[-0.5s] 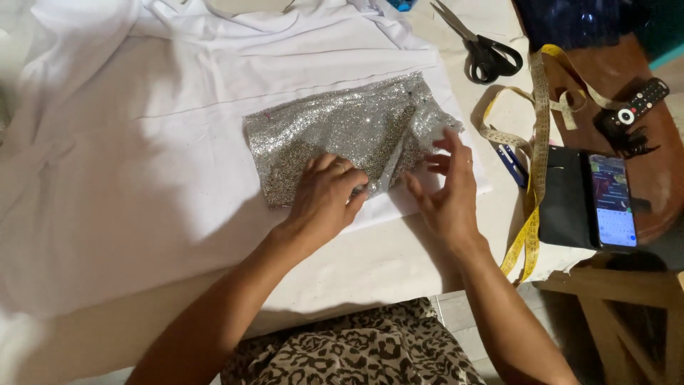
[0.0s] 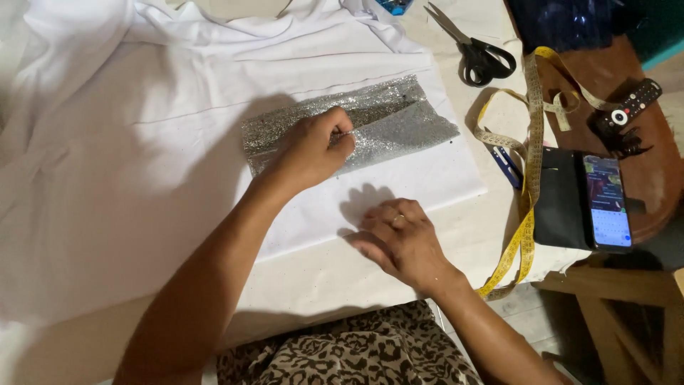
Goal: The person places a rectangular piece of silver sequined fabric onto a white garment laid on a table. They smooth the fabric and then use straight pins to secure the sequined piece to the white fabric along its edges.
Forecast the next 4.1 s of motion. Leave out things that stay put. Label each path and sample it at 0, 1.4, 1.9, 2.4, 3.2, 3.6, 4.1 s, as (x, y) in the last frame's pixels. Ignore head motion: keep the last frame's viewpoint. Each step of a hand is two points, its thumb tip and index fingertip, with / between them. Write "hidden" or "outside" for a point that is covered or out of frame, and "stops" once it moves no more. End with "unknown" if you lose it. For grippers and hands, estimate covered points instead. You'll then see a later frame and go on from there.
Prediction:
silver sequined fabric piece: (351, 130) (331, 153) (334, 149) (340, 156) (367, 143) (349, 160) (356, 157)
left hand: (350, 142)/(351, 136) (277, 232)/(284, 210) (257, 228)/(273, 229) (248, 259)/(274, 226) (278, 184)/(269, 138) (285, 222)/(288, 193) (296, 224)/(296, 203)
right hand: (353, 245)/(361, 225) (425, 144)/(427, 125) (439, 136)/(442, 131) (479, 149)/(465, 147) (468, 139)/(462, 116) (452, 171)/(443, 159) (456, 175)/(474, 169)

